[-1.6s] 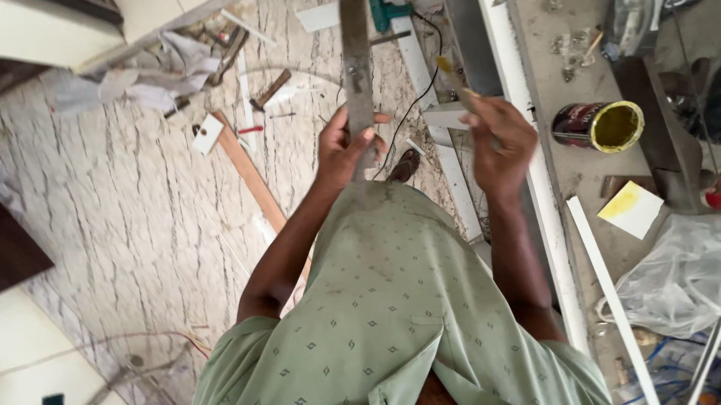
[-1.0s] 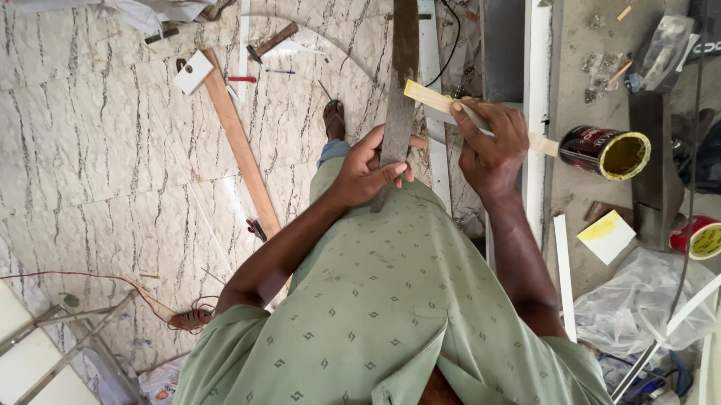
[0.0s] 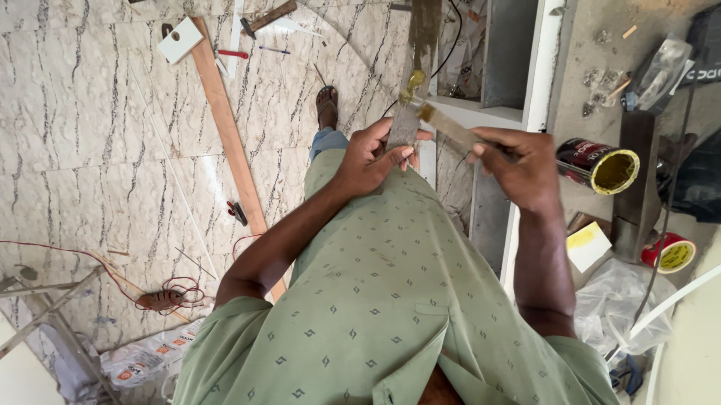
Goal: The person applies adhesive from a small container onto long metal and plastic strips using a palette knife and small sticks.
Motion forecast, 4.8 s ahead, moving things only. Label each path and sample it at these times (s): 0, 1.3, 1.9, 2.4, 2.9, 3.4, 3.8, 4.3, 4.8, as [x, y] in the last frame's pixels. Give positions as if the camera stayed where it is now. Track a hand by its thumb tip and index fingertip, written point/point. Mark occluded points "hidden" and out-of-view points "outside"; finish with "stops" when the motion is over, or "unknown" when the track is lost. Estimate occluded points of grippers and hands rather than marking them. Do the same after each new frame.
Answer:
long grey-brown notched laminate strip: [420, 56] [428, 59] [433, 62] [433, 63] [438, 64] [434, 66] [440, 76] [431, 99] [411, 128]
thin flat glue applicator stick: [479, 146] [481, 120] [482, 109] [484, 86] [481, 116] [477, 135] [454, 145] [444, 158] [439, 172]
left hand: [410, 148]/[419, 132] [414, 152]/[425, 139] [415, 155]/[428, 142] [416, 158]/[428, 145] [417, 159]/[429, 146] [419, 162]/[428, 140] [432, 167]/[431, 157] [422, 162]/[422, 168] [401, 171]/[410, 185]
right hand: [479, 142]/[475, 128] [476, 107]/[453, 101] [489, 90]/[467, 88] [482, 89]/[455, 82] [477, 114]/[449, 108] [468, 139]/[448, 121] [450, 145]/[448, 126] [443, 160]/[437, 148] [444, 172]/[434, 168]

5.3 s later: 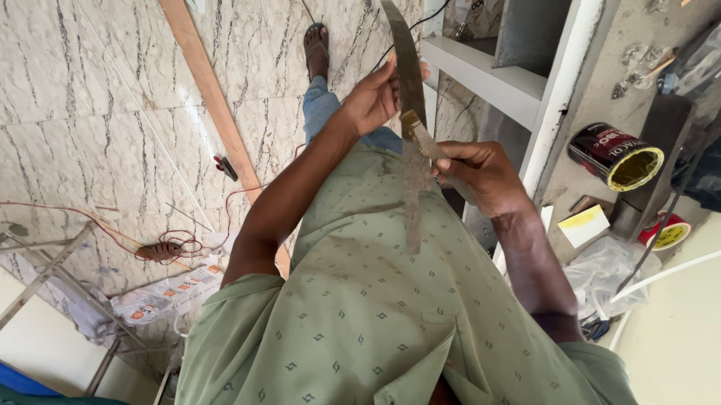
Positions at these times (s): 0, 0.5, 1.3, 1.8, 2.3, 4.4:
long grey-brown notched laminate strip: [411, 96] [414, 82] [415, 81] [418, 78] [418, 74] [403, 18]
thin flat glue applicator stick: [439, 160] [464, 141] [463, 149] [470, 178] [467, 117] [523, 116]
left hand: [388, 57]/[417, 64] [399, 15]/[433, 23] [404, 3]/[437, 7] outside/[428, 5] outside outside
right hand: [441, 163]/[431, 153] [458, 143]/[454, 122] [464, 156]/[432, 138] [470, 187]/[434, 169] [455, 122]/[424, 110] [509, 122]/[519, 100]

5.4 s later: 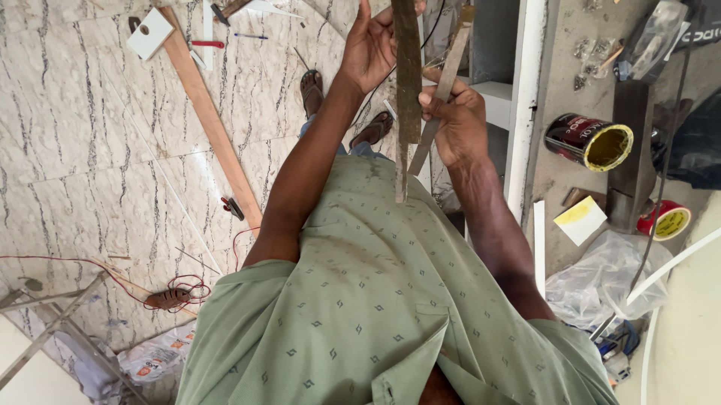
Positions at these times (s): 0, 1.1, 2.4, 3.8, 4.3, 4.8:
long grey-brown notched laminate strip: [408, 68] [401, 90] [399, 103] [406, 80] [401, 84] [399, 84]
thin flat glue applicator stick: [443, 92] [437, 111] [461, 168] [476, 189] [474, 174] [466, 150]
left hand: [362, 3]/[409, 3] [378, 71]/[414, 68] [379, 59]/[404, 59] [383, 36]/[391, 40] stops
right hand: [422, 98]/[427, 75] [416, 118]/[421, 90] [427, 177]/[407, 173] [464, 183]/[437, 183] [458, 174]/[429, 167] [454, 150]/[435, 140]

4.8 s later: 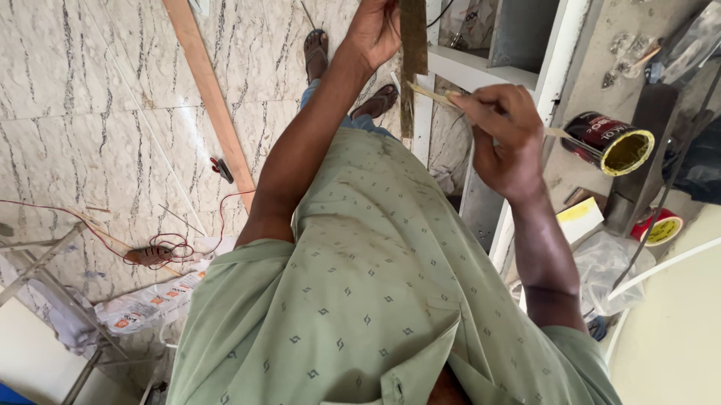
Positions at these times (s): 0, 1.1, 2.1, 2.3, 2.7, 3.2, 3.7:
thin flat glue applicator stick: [490, 115] [476, 86] [472, 112] [483, 121] [483, 60] [482, 77] [496, 120]
right hand: [476, 116]/[458, 103] [466, 82]/[432, 67] [460, 117]/[421, 107] [468, 122]/[441, 120] [473, 56]/[450, 33] [472, 74]/[437, 65] [482, 128]/[479, 107]

